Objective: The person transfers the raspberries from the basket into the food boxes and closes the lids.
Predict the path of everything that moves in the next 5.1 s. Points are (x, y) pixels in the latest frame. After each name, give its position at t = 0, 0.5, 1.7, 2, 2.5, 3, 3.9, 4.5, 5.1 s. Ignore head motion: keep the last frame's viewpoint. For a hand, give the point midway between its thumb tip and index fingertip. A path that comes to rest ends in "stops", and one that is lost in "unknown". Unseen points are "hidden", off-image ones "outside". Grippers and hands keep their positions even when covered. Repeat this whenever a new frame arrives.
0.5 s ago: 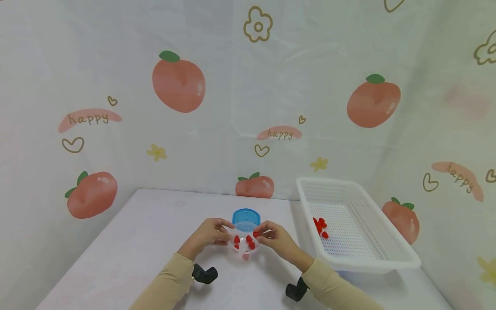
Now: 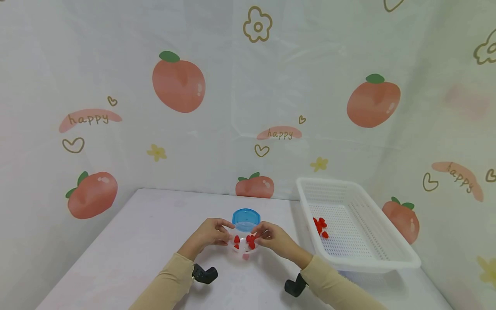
right hand: (251, 239) (252, 239) (260, 219) (272, 203) (302, 179) (318, 184) (323, 215) (323, 232) (325, 239)

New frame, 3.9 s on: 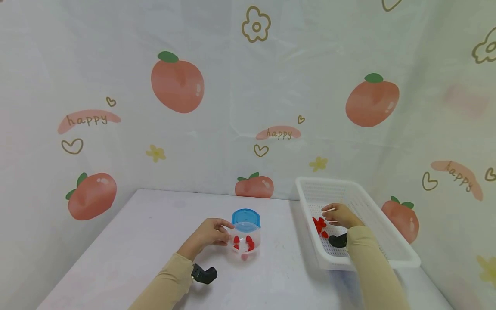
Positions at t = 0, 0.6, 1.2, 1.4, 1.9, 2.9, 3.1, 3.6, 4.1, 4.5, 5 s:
red raspberry: (325, 234) (325, 234) (324, 234) (325, 234) (325, 233) (329, 195) (329, 188) (318, 176) (304, 178) (290, 187) (266, 207)
right hand: (323, 215) (323, 232) (325, 239) (326, 239) (324, 237) (326, 197) (326, 190) (316, 179) (302, 180) (286, 189) (263, 210)

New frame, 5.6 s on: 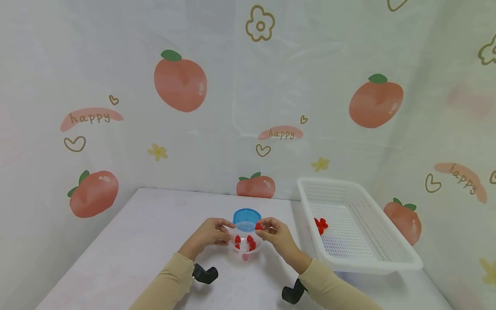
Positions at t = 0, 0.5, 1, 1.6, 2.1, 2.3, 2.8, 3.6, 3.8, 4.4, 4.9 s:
red raspberry: (259, 226) (257, 231) (257, 232) (243, 244) stops
right hand: (254, 229) (253, 234) (252, 236) (253, 236) (253, 236) (253, 236) (255, 230) (276, 199) (293, 188) (324, 182) (330, 192)

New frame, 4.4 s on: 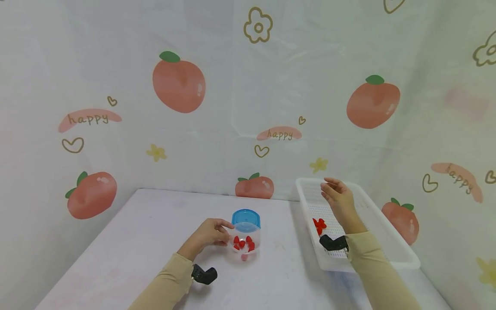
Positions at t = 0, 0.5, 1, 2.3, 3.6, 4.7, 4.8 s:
red raspberry: (324, 226) (324, 226) (324, 226) (324, 226) (321, 205) (309, 181) (306, 181)
right hand: (322, 183) (329, 193) (324, 209) (323, 235) (319, 207) (309, 183) (306, 182)

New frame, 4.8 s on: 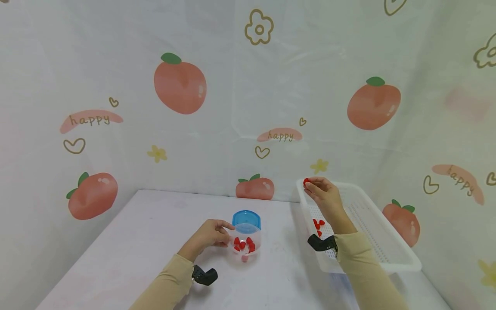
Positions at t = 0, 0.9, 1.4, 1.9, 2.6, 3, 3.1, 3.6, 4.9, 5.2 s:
red raspberry: (306, 182) (275, 203) (263, 219) (257, 230) (255, 233) (255, 233) (255, 234) (247, 250) stops
right hand: (306, 183) (273, 205) (259, 221) (254, 233) (252, 236) (251, 237) (251, 237) (252, 236) (308, 182) (318, 184)

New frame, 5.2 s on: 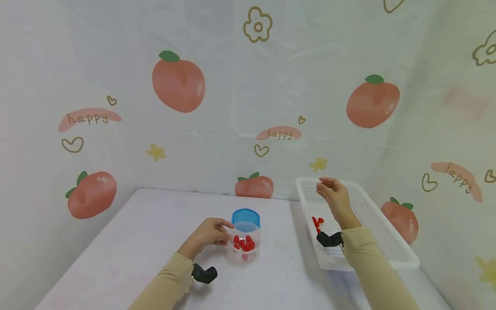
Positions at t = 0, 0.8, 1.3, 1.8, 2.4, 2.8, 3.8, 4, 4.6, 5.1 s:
red raspberry: (319, 231) (319, 231) (319, 231) (319, 231) (319, 232) (320, 231) (318, 219) (317, 213) (318, 200) (315, 188)
right hand: (317, 182) (322, 202) (319, 219) (318, 233) (320, 238) (320, 238) (317, 222) (317, 216) (316, 200) (314, 190)

